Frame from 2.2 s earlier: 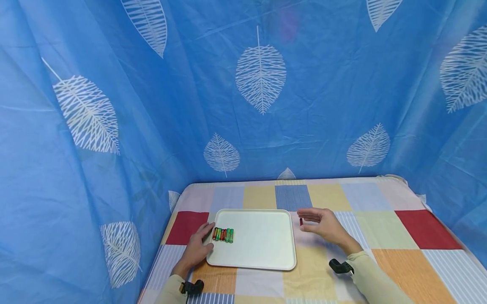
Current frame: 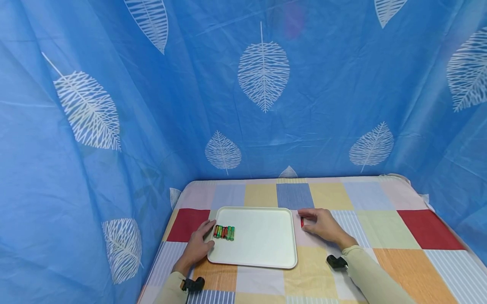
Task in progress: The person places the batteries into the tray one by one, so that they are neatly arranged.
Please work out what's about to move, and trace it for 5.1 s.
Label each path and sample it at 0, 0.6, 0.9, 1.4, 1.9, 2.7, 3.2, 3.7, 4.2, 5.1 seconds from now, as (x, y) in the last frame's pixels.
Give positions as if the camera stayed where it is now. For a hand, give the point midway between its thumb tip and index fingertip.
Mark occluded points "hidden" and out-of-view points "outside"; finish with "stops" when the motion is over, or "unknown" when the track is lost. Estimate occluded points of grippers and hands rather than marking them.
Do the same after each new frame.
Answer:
red and black battery: (302, 222) (303, 219) (302, 216) (289, 216) (269, 219) (239, 224) (227, 229) (222, 230) stops
right hand: (302, 221) (304, 219) (303, 216) (290, 217) (270, 219) (238, 224) (226, 228) (220, 231) stops

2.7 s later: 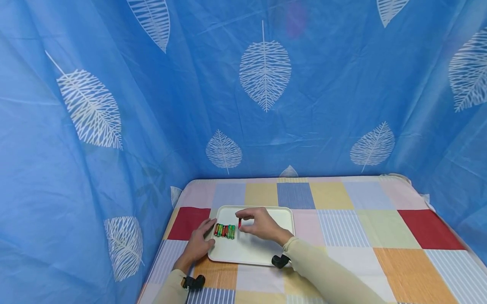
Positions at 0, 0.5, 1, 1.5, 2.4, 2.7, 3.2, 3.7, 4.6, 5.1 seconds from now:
red and black battery: (240, 223) (228, 227) (223, 229) stops
right hand: (239, 223) (227, 227) (221, 230) (220, 229) (221, 228) (227, 223) (241, 221) (244, 230) (239, 232) (239, 231)

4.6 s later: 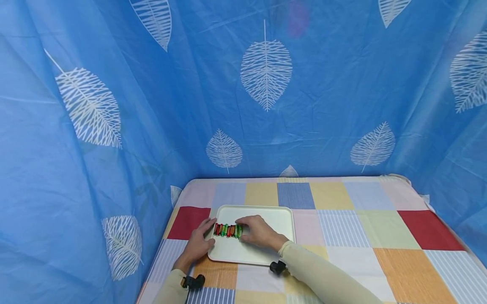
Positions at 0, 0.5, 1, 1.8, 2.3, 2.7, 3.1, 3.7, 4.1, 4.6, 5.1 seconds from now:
green battery: (240, 231) (240, 230) (235, 225) (218, 227) stops
right hand: (239, 232) (239, 231) (235, 225) (218, 228) (215, 229) (215, 228) (215, 228) (227, 221) (238, 222) (238, 228) (235, 232)

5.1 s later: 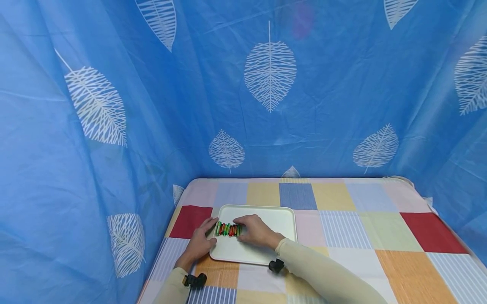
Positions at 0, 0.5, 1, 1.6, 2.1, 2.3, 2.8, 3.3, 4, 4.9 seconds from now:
green battery: (238, 230) (237, 225) (227, 224) (223, 226) (222, 227) (221, 227) hidden hidden hidden hidden
right hand: (237, 231) (236, 225) (225, 223) (221, 227) (222, 227) (223, 227) (226, 224) (239, 220) (243, 230) (239, 231)

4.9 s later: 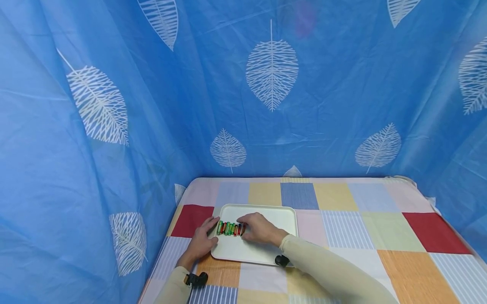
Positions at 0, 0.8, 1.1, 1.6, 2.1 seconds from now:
dark red battery: (243, 230) (239, 225) (230, 222) (225, 224) (223, 226)
right hand: (240, 231) (237, 225) (229, 222) (223, 225) (221, 227)

